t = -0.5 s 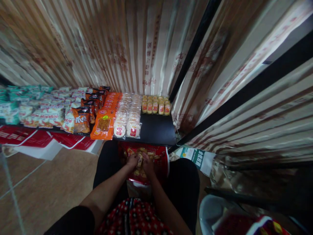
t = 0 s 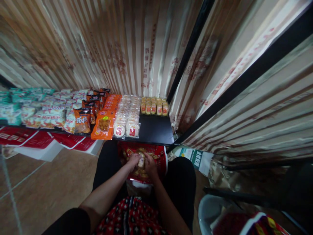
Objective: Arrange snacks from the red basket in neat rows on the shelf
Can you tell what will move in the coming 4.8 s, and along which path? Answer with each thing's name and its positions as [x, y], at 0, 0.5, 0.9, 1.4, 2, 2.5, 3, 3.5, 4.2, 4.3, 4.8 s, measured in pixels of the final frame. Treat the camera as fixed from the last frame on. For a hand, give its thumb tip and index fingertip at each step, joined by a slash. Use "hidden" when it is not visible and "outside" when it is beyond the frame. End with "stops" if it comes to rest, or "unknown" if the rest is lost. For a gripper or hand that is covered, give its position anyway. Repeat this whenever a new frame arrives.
small yellow snack packet with red label: [141, 160] [145, 160] [148, 156] [148, 154] [152, 145] [156, 133] [158, 124] [159, 119] [160, 114] stops
left hand: [142, 156]/[142, 158] [145, 154]/[145, 157] [145, 154]/[144, 155] [147, 155]/[147, 156] [148, 147]/[149, 145] [152, 135]/[154, 132] [156, 126]/[157, 124] [157, 120]/[158, 119] [159, 115]/[158, 114] [159, 115]/[158, 114] [159, 118]/[159, 114]
right hand: [146, 160]/[143, 154] [147, 160]/[145, 157] [149, 159]/[149, 154] [150, 159]/[149, 154] [155, 151]/[155, 146] [160, 138]/[159, 133] [161, 129]/[161, 125] [161, 124]/[161, 121] [163, 119]/[162, 116] stops

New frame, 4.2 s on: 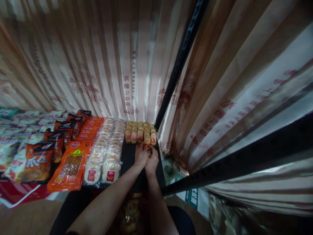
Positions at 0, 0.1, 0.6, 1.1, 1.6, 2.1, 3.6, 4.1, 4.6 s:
left hand: [145, 146]/[144, 143] [145, 146]/[145, 142] [145, 150]/[145, 144] [145, 150]/[146, 145] [145, 152]/[147, 148] [142, 171]/[146, 169] unknown
right hand: [150, 152]/[149, 146] [150, 151]/[149, 146] [150, 151]/[149, 145] [148, 151]/[148, 145] [150, 153]/[149, 146] [145, 171]/[143, 163] [114, 219]/[115, 217] [125, 225]/[121, 222] [132, 218]/[131, 211]

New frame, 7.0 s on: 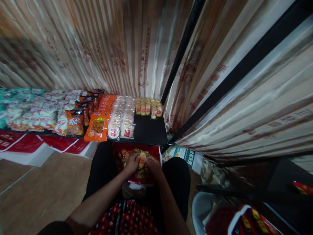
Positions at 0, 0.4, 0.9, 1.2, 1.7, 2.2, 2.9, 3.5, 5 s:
small yellow snack packet with red label: [142, 159] [145, 155] [146, 149] [148, 145] [149, 134] [150, 127] [149, 117] [149, 114] [150, 113]
left hand: [139, 157]/[142, 155] [140, 153]/[142, 151] [141, 148]/[143, 147] [144, 145]/[146, 144] [145, 137]/[147, 133] [148, 131]/[148, 127] [148, 122]/[148, 119] [147, 117]/[148, 116] [149, 120]/[149, 116]
right hand: [145, 159]/[145, 160] [146, 159]/[147, 157] [147, 157]/[148, 150] [150, 151]/[150, 146] [151, 140]/[151, 137] [152, 132]/[151, 130] [150, 123]/[150, 120] [149, 121]/[148, 118] [156, 121]/[155, 115]

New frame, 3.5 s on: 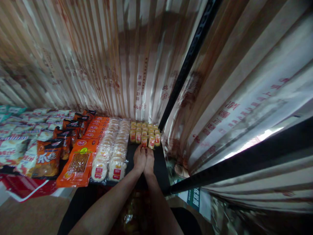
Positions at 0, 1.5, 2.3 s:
right hand: [145, 152]/[143, 148] [152, 153]/[151, 144] [152, 154]/[150, 146]

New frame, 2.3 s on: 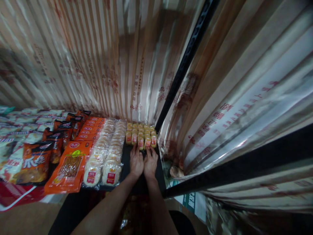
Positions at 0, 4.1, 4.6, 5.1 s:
small yellow snack packet with red label: hidden [119, 222] [125, 221] [129, 222]
left hand: [140, 154]/[139, 146] [115, 214]/[119, 214] [118, 214]/[121, 215] unknown
right hand: [147, 156]/[146, 147] [118, 228]/[121, 213] [125, 226]/[129, 217] [129, 225]/[132, 216]

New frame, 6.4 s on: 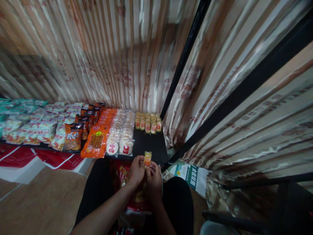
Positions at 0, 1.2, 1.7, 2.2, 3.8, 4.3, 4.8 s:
small yellow snack packet with red label: [148, 159] [143, 135] [143, 130] [143, 126] hidden [143, 126] [142, 127]
right hand: [148, 166]/[149, 163] [146, 143]/[145, 138] unknown

